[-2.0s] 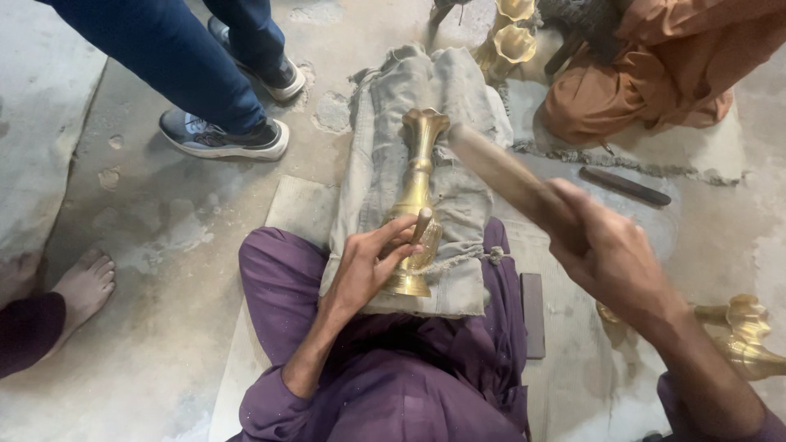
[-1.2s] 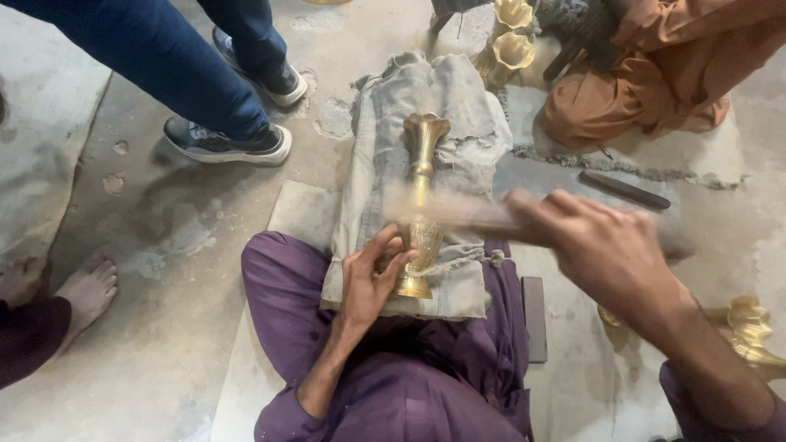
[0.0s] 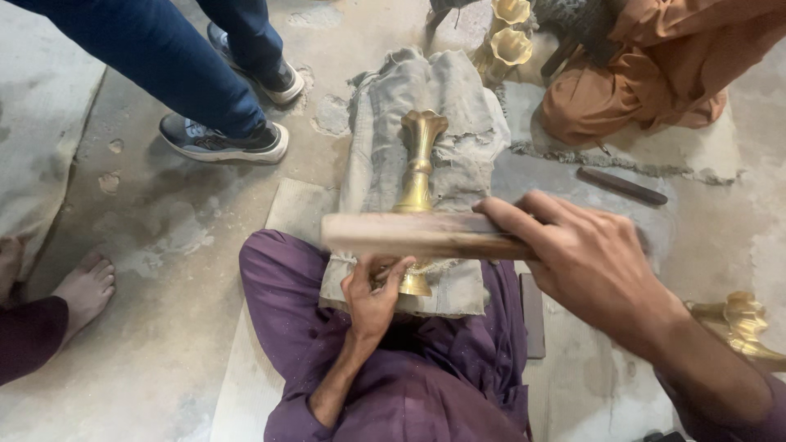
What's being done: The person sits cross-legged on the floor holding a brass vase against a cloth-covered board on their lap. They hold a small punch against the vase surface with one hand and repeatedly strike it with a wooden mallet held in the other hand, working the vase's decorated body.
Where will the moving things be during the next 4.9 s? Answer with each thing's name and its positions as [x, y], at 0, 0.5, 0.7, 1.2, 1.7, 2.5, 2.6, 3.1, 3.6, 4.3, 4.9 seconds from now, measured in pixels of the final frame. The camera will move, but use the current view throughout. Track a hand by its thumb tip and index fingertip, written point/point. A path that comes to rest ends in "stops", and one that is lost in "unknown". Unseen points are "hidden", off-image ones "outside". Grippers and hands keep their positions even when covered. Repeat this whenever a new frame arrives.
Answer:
wooden mallet stick: [479, 236] [506, 242] [578, 237] [544, 235] [505, 241] [540, 231] [538, 226] [537, 223] [543, 229] [543, 240] [544, 237]
small metal punch: [384, 254] [376, 263] [383, 222] [411, 224] [423, 222] [425, 225] [425, 226] [425, 225] [431, 231] stops
left hand: [407, 261]/[393, 254] [394, 255]/[379, 240] [395, 244]/[373, 200] [415, 246]/[415, 207] [416, 244]/[419, 208] [417, 245]/[423, 211] [416, 247]/[422, 213] [417, 247]/[423, 212] [417, 253]/[429, 218] stops
right hand: [519, 239]/[484, 209] [533, 248]/[525, 222] [511, 270]/[524, 249] [494, 277]/[506, 259] [517, 268]/[509, 221] [555, 250]/[543, 199] [559, 252]/[547, 201] [557, 247]/[544, 201] [556, 254]/[544, 207] [559, 263]/[545, 215] [560, 250]/[547, 210]

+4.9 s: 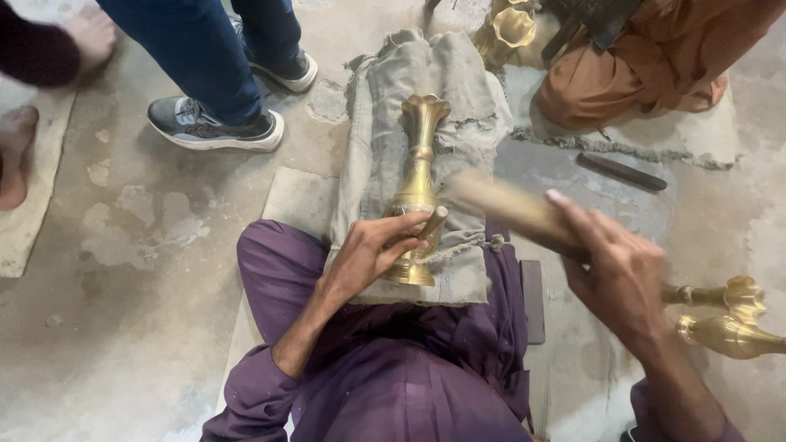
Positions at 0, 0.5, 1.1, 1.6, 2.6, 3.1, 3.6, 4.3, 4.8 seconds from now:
wooden mallet stick: [547, 225] [570, 238] [549, 261] [545, 245] [548, 190] [542, 188] [537, 188] [525, 192] [534, 190]
small metal punch: [432, 223] [441, 233] [450, 253] [429, 225] [422, 224] [393, 227] [384, 239] [381, 238] [386, 234]
left hand: [418, 246]/[427, 210] [423, 252]/[441, 222] [426, 266]/[455, 245] [416, 245]/[428, 212] [415, 244]/[418, 208] [408, 242]/[394, 216] [404, 246]/[385, 233] [403, 243]/[380, 232] [405, 242]/[387, 230]
right hand: [562, 238]/[550, 197] [567, 250]/[568, 213] [558, 259]/[561, 244] [553, 263]/[534, 223] [563, 209]/[540, 165] [540, 193]/[490, 168] [516, 201]/[450, 173] [505, 203]/[436, 177] [493, 208]/[432, 171]

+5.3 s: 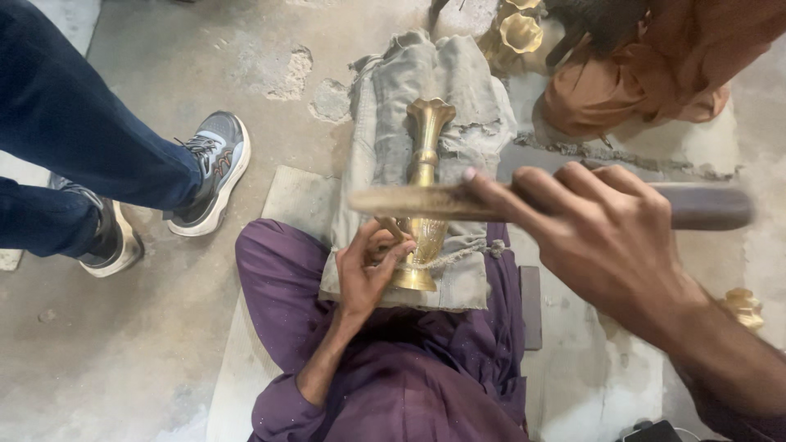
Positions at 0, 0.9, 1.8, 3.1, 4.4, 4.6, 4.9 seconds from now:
wooden mallet stick: [550, 205] [557, 225] [548, 247] [538, 217] [440, 359] stops
small metal punch: [393, 230] [425, 228] [410, 229] [406, 232] [346, 229] [365, 216] [351, 213]
left hand: [408, 245]/[394, 221] [414, 249]/[424, 213] [415, 249]/[408, 213] [411, 252]/[403, 221] [370, 240]/[342, 218] [389, 227]/[363, 205] [376, 219]/[347, 201]
right hand: [529, 211]/[480, 179] [560, 252]/[559, 206] [554, 248]/[525, 216] [552, 234]/[525, 194] [434, 304]/[443, 291] [426, 286]/[436, 286] [426, 289]/[435, 290]

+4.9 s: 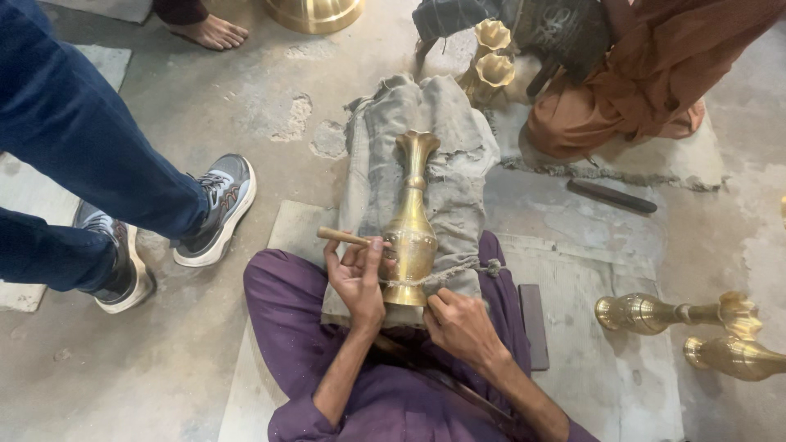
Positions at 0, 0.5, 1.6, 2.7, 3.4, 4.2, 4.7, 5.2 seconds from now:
wooden mallet stick: [445, 382] [441, 379] [535, 261] [510, 264] [546, 259] [535, 248] [532, 272] [529, 310]
small metal punch: [351, 239] [364, 226] [418, 232] [425, 235] [428, 240] [424, 236] [442, 246] [454, 274]
left hand: [376, 244]/[347, 228] [382, 246]/[361, 216] [417, 257]/[419, 219] [416, 258]/[424, 221] [417, 260]/[427, 223] [419, 261]/[420, 225] [428, 267]/[448, 235] [427, 281]/[459, 261]
right hand: [428, 311]/[438, 311] [454, 387]/[453, 372] [526, 308]/[545, 273] [517, 296]/[510, 244] [549, 281]/[538, 234] [543, 277]/[533, 222] [542, 293]/[538, 252] [521, 327]/[548, 295]

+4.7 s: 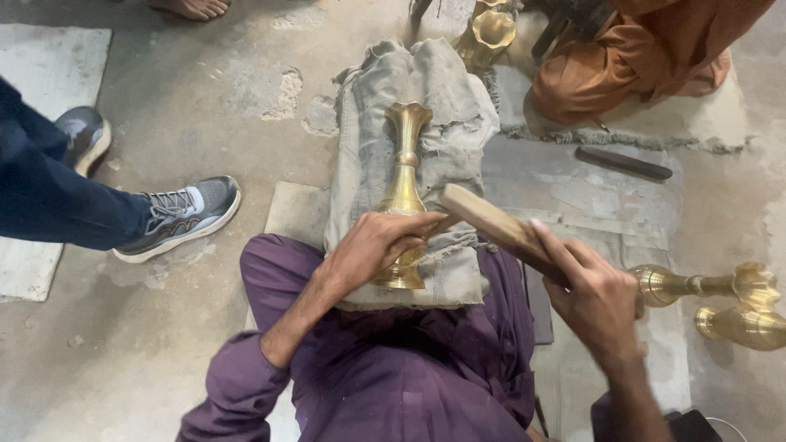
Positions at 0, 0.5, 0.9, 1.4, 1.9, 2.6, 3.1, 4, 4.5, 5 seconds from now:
wooden mallet stick: [534, 248] [531, 286] [530, 264] [537, 242] [535, 244] [538, 238] [531, 262] [543, 258] [510, 196] [508, 203]
small metal punch: [440, 225] [452, 252] [442, 239] [429, 226] [425, 228] [426, 234] [433, 247] [406, 210] [408, 213] [407, 220]
left hand: [425, 246]/[445, 213] [425, 260]/[458, 239] [420, 256]/[443, 226] [413, 247]/[427, 212] [411, 246]/[423, 214] [412, 253]/[424, 221] [416, 262]/[435, 239] [412, 235]/[406, 197] [409, 236]/[405, 200] [406, 240]/[408, 205]
right hand: [545, 269]/[541, 227] [524, 303]/[551, 271] [538, 285]/[548, 252] [552, 258]/[541, 222] [540, 263]/[547, 218] [538, 267]/[557, 214] [541, 275]/[537, 247] [453, 281]/[468, 272] [505, 246]/[523, 193] [521, 235]/[514, 178]

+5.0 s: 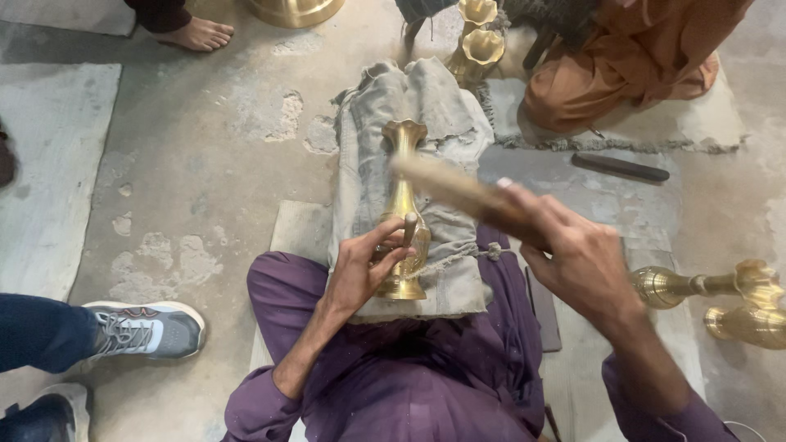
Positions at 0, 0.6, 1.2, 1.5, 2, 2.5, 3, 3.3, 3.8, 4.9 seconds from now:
wooden mallet stick: [506, 211] [516, 229] [533, 235] [518, 254] [524, 271] [537, 289] [563, 327] [518, 291] [559, 271] [501, 207]
small metal punch: [409, 232] [416, 234] [429, 237] [433, 244] [443, 256] [445, 265] [447, 279] [441, 270] [401, 227] [406, 230]
left hand: [409, 252]/[409, 217] [413, 255]/[415, 219] [414, 259]/[424, 225] [421, 262]/[435, 231] [424, 273]/[449, 245] [422, 278]/[447, 254] [415, 276]/[452, 271] [411, 273]/[441, 264] [410, 249]/[399, 214] [412, 252]/[404, 214]
right hand: [521, 242]/[510, 186] [525, 238]/[512, 199] [530, 265]/[531, 211] [532, 266]/[533, 230] [538, 288]/[540, 266] [539, 298]/[552, 277] [538, 301]/[552, 292] [531, 297]/[531, 281] [462, 289]/[473, 279] [524, 240]/[510, 181]

